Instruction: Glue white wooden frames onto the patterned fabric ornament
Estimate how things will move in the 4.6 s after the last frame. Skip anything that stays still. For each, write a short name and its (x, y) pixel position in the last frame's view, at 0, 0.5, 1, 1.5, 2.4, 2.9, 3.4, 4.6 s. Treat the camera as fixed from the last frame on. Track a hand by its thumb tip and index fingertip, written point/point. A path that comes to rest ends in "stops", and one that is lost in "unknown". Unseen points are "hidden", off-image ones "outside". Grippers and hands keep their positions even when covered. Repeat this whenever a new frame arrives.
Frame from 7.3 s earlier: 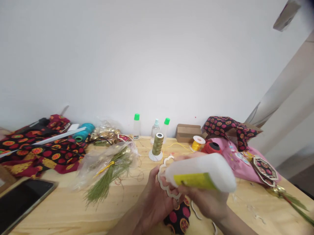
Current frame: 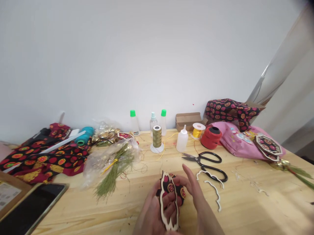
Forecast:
white scalloped wooden frame: (170, 203) (185, 179) (183, 197) (177, 203) (183, 204) (182, 198) (179, 200) (171, 190)
right hand: (184, 180)/(172, 171) (200, 168)/(168, 172) (206, 198)/(179, 175) (194, 221)/(185, 196) (199, 224)/(188, 170) (202, 222)/(191, 177) (197, 220)/(182, 180) (180, 202)/(176, 178)

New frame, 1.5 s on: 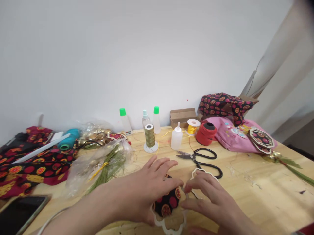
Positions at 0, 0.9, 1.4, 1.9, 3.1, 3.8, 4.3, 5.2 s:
white scalloped wooden frame: (170, 210) (176, 211) (175, 205) (172, 206) (165, 193) stops
left hand: (158, 223)/(187, 185) outside/(193, 203) (152, 234)/(189, 183) unknown
right hand: (188, 227)/(178, 203) (194, 230)/(181, 173) (196, 230)/(185, 181) (191, 227)/(175, 184) (174, 206)/(170, 180) stops

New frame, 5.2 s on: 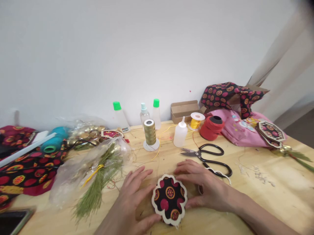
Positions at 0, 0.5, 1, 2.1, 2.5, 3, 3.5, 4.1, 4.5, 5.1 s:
right hand: (185, 213)/(174, 181) (183, 212)/(173, 182) (183, 215)/(174, 182) (185, 211)/(174, 179) (185, 214)/(176, 181) (186, 220)/(177, 185) (186, 211)/(178, 179) (186, 208)/(177, 178) (187, 209)/(178, 178) (187, 212)/(178, 181)

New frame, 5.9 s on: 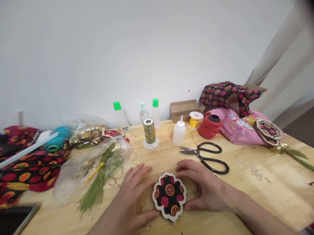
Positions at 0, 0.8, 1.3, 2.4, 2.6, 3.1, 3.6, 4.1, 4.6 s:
white scalloped wooden frame: (169, 196) (169, 197) (169, 197) (168, 197) (168, 197) (167, 189) (167, 184) (166, 181) (166, 172)
black patterned fabric ornament: (169, 196) (169, 196) (169, 196) (168, 197) (168, 197) (167, 189) (167, 185) (166, 181) (166, 172)
left hand: (156, 212)/(158, 181) (155, 206)/(161, 183) (159, 213)/(160, 184) (159, 210)/(162, 183) (159, 210)/(161, 183) (157, 200)/(157, 175) (155, 194)/(155, 178) (155, 193)/(157, 171) (159, 171)/(158, 152)
right hand: (186, 210)/(176, 176) (184, 205)/(174, 181) (184, 206)/(174, 181) (181, 209)/(173, 182) (182, 210)/(173, 181) (181, 203)/(174, 175) (181, 195)/(176, 173) (181, 192)/(175, 166) (175, 164)/(168, 166)

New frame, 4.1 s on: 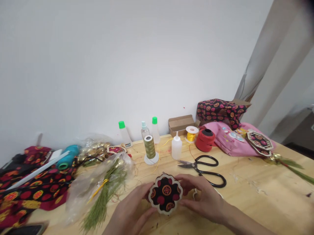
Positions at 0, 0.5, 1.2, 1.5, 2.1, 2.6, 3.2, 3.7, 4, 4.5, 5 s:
white scalloped wooden frame: (166, 194) (165, 184) (167, 184) (169, 186) (167, 189) (165, 201) (167, 202) (167, 196) (170, 189) (169, 184) (166, 186)
black patterned fabric ornament: (166, 194) (165, 185) (168, 186) (170, 187) (167, 190) (166, 201) (167, 202) (167, 196) (171, 189) (169, 185) (166, 186)
left hand: (156, 207)/(157, 184) (159, 183)/(158, 166) (160, 179)/(161, 174) (161, 177)/(165, 174) (162, 179)/(161, 176) (162, 179)/(166, 178) (162, 180)/(165, 178) (159, 179)/(164, 175) (155, 183)/(163, 175) (160, 183)/(162, 172) (158, 178)/(162, 171)
right hand: (180, 205)/(173, 179) (172, 177)/(167, 179) (172, 177)/(168, 178) (173, 188)/(166, 179) (172, 180)/(167, 184) (173, 181)/(170, 196) (172, 176)/(172, 191) (170, 178)/(166, 185) (172, 171)/(166, 177) (173, 169)/(168, 174) (176, 165)/(168, 179)

